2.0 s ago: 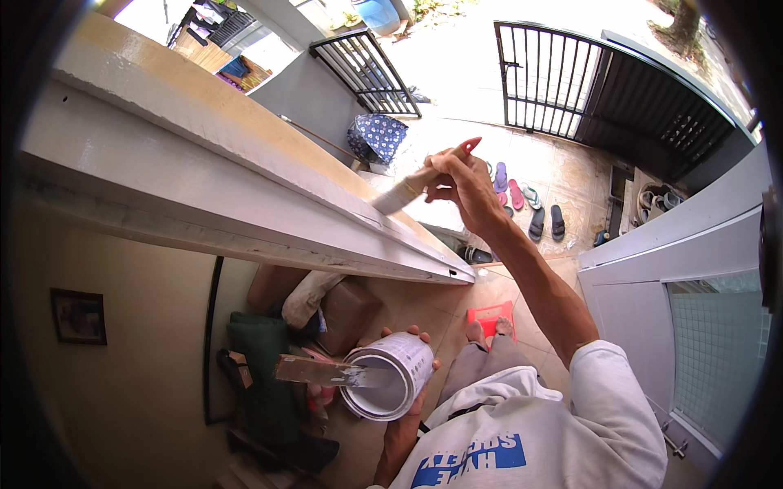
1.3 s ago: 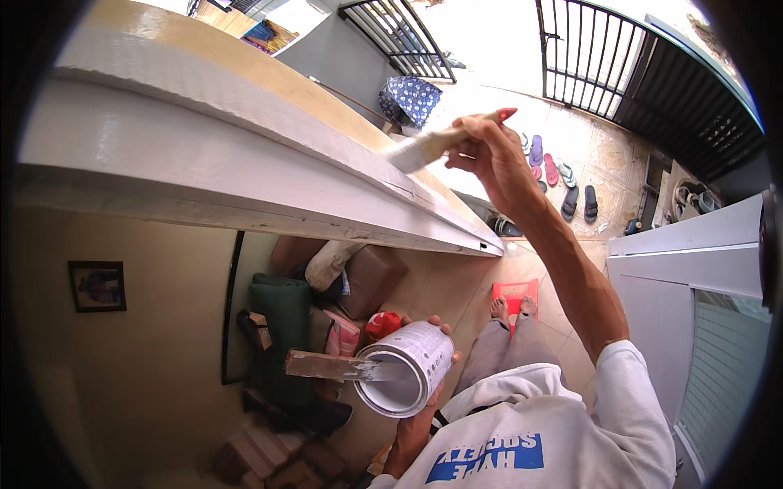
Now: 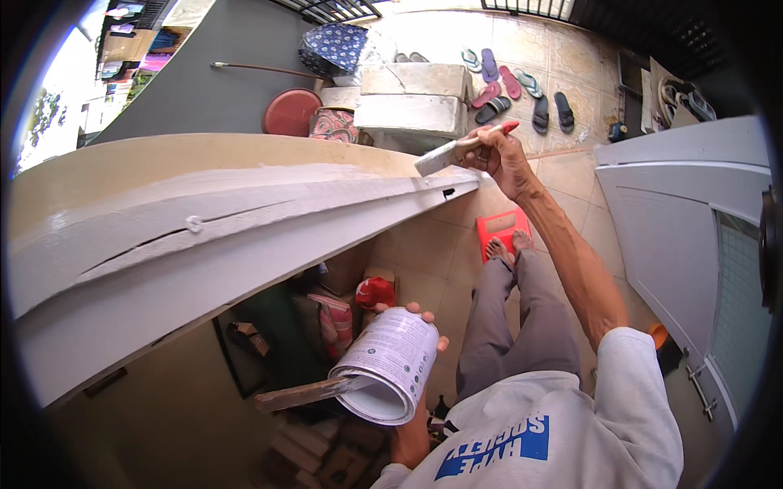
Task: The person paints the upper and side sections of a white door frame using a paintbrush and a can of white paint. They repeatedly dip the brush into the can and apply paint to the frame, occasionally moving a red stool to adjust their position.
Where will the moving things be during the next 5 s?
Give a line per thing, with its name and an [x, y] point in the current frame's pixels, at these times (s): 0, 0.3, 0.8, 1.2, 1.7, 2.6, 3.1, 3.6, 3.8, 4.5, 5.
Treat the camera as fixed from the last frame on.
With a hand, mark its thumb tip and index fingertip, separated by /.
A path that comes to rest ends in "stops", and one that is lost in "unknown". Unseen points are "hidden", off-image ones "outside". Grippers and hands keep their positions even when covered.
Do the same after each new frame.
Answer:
paintbrush with red-tipped handle: [465, 145] [539, 154] [563, 163] [604, 216] [594, 207] [553, 193] [560, 189] [568, 148] [556, 150] [511, 92] [520, 93]
open paint can with stir stick: [384, 367] [383, 360] [420, 326] [448, 324] [452, 338] [475, 328] [499, 305] [530, 294] [529, 286] [529, 222] [530, 192]
left hand: [358, 345]/[379, 307] [359, 344]/[380, 305] [407, 317]/[412, 285] [441, 330]/[441, 306] [446, 347]/[439, 324] [462, 330]/[456, 311] [489, 307]/[484, 286] [520, 302]/[514, 281] [518, 294]/[511, 273] [517, 227]/[502, 210] [514, 199]/[501, 179]
right hand: [487, 132]/[476, 135] [565, 149]/[552, 150] [587, 155]/[571, 157] [620, 216]/[611, 212] [610, 203]/[601, 203] [570, 186]/[559, 185] [572, 183]/[563, 176] [577, 144]/[565, 138] [565, 144]/[553, 140] [516, 84]/[508, 87] [523, 83]/[515, 86]

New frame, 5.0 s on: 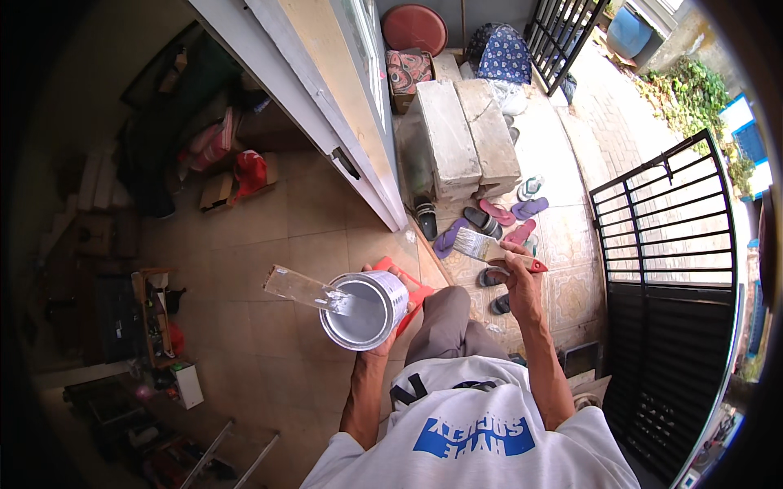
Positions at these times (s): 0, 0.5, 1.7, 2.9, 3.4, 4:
paintbrush with red-tipped handle: [497, 253] [491, 257] [394, 218] [387, 117] [364, 4] outside
open paint can with stir stick: [363, 309] [381, 269] [361, 230] [324, 288] [321, 283] [326, 269]
left hand: [346, 292]/[366, 265] [346, 271]/[370, 247] [316, 240]/[337, 217] [304, 279]/[315, 252] [300, 278]/[326, 250] [298, 276]/[324, 245]
right hand: [512, 254]/[505, 245] [496, 256]/[495, 234] [409, 240]/[408, 216] [388, 133]/[376, 114] [369, 37]/[362, 4] outside

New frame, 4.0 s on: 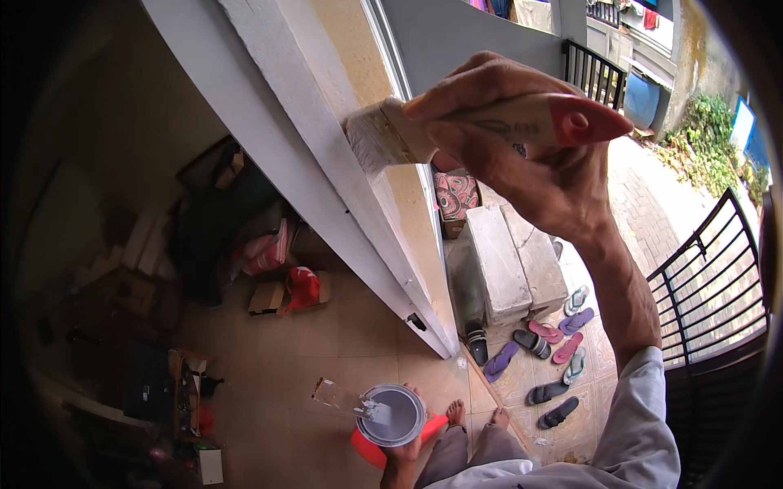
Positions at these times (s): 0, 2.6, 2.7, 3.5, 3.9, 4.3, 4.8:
paintbrush with red-tipped handle: [471, 131] [472, 330] [471, 321] [462, 328] [457, 332] [462, 323] [456, 338]
open paint can with stir stick: [391, 414] [401, 386] stops
left hand: [363, 418]/[390, 393] [393, 395]/[400, 376] stops
right hand: [447, 156]/[425, 125] [467, 331]/[465, 322] [466, 329]/[463, 318] [461, 319]/[455, 298] [457, 335]/[454, 332] [457, 326]/[453, 323] [454, 340]/[449, 338]

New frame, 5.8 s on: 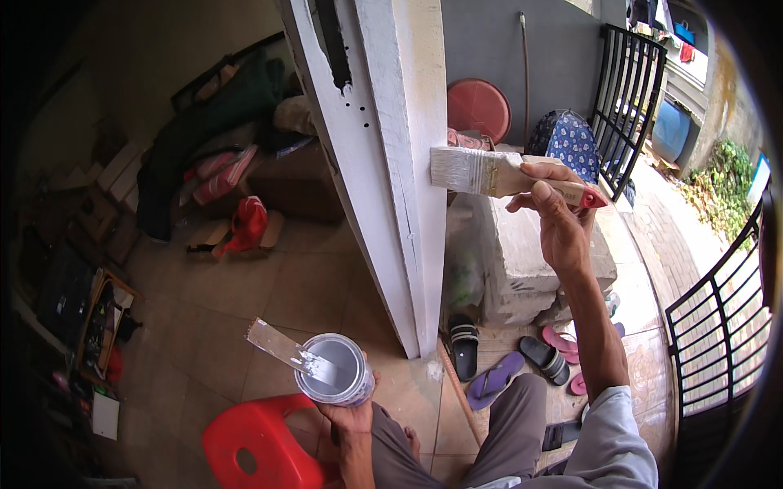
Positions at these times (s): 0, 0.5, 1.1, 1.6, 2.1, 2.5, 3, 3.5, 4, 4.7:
paintbrush with red-tipped handle: [514, 176] [529, 197] [491, 135] [512, 224] [474, 258] [514, 182] [510, 161] [501, 202] [523, 150] [472, 225]
right hand: [535, 187]/[522, 168] [552, 188]/[535, 180] [519, 106]/[507, 130] [520, 234]/[510, 214] [484, 278]/[470, 262] [509, 205]/[504, 180] [501, 193]/[496, 171] [523, 218]/[516, 201] [514, 190]/[514, 160] [471, 263]/[465, 240]

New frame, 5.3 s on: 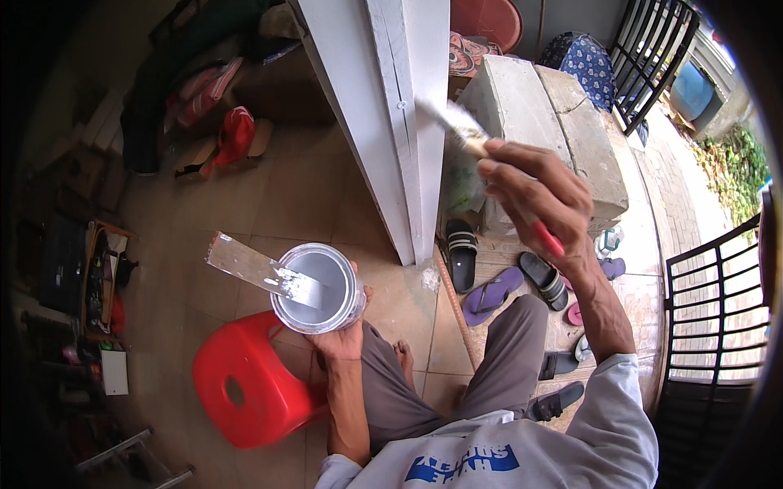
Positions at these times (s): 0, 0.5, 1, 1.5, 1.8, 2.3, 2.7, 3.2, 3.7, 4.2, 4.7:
paintbrush with red-tipped handle: [487, 156] [460, 241] [488, 218] [496, 186] [495, 198] [486, 204] [472, 242] outside hidden hidden hidden
open paint can with stir stick: [317, 289] [317, 291] [324, 284] [320, 287] [317, 291] [320, 288] [327, 286] [353, 302] [350, 348] hidden hidden
left hand: [286, 310]/[318, 264] [287, 310]/[320, 264] [291, 302]/[318, 261] [290, 307]/[323, 263] [289, 301]/[321, 263] [290, 306]/[323, 263] [297, 302]/[327, 264] [312, 301]/[336, 275] [264, 283]/[305, 231] [62, 400]/[248, 273] unknown
right hand: [485, 196]/[478, 173] [473, 256]/[459, 243] [498, 228]/[492, 216] [508, 192]/[502, 185] [505, 203]/[499, 198] [492, 219]/[485, 208] [483, 258]/[470, 243] [584, 20]/outside unknown

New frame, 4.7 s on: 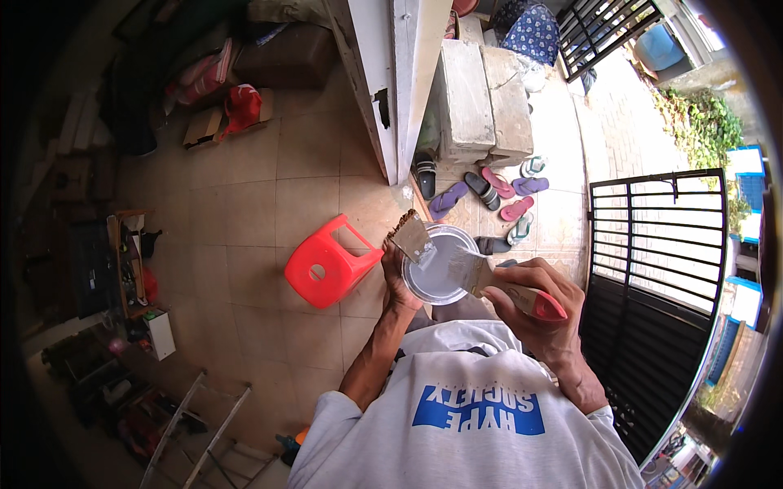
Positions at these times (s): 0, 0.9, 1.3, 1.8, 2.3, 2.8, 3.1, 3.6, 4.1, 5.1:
paintbrush with red-tipped handle: [504, 285] [511, 256] [505, 253] [459, 245] [439, 142] [449, 127] [444, 133] [434, 157] [439, 139] [452, 165]
open paint can with stir stick: [440, 264] [441, 249] [426, 232] [403, 223] [374, 238] [358, 245] [354, 247] [342, 249] [314, 223] [302, 204]
left hand: [389, 243]/[416, 220] [386, 238]/[413, 220] [373, 238]/[400, 212] [374, 223]/[393, 200] [346, 229]/[377, 204] [331, 240]/[361, 215] [329, 240]/[360, 215] [326, 237]/[342, 214] [306, 210]/[319, 188] [293, 189]/[314, 170]
right hand: [485, 296]/[501, 277] [530, 257]/[521, 247] [530, 275]/[515, 252] [462, 279]/[462, 240] [443, 172]/[440, 152] [456, 154]/[449, 132] [447, 156]/[444, 141] [441, 176]/[434, 160] [434, 169]/[442, 147] [458, 165]/[456, 162]

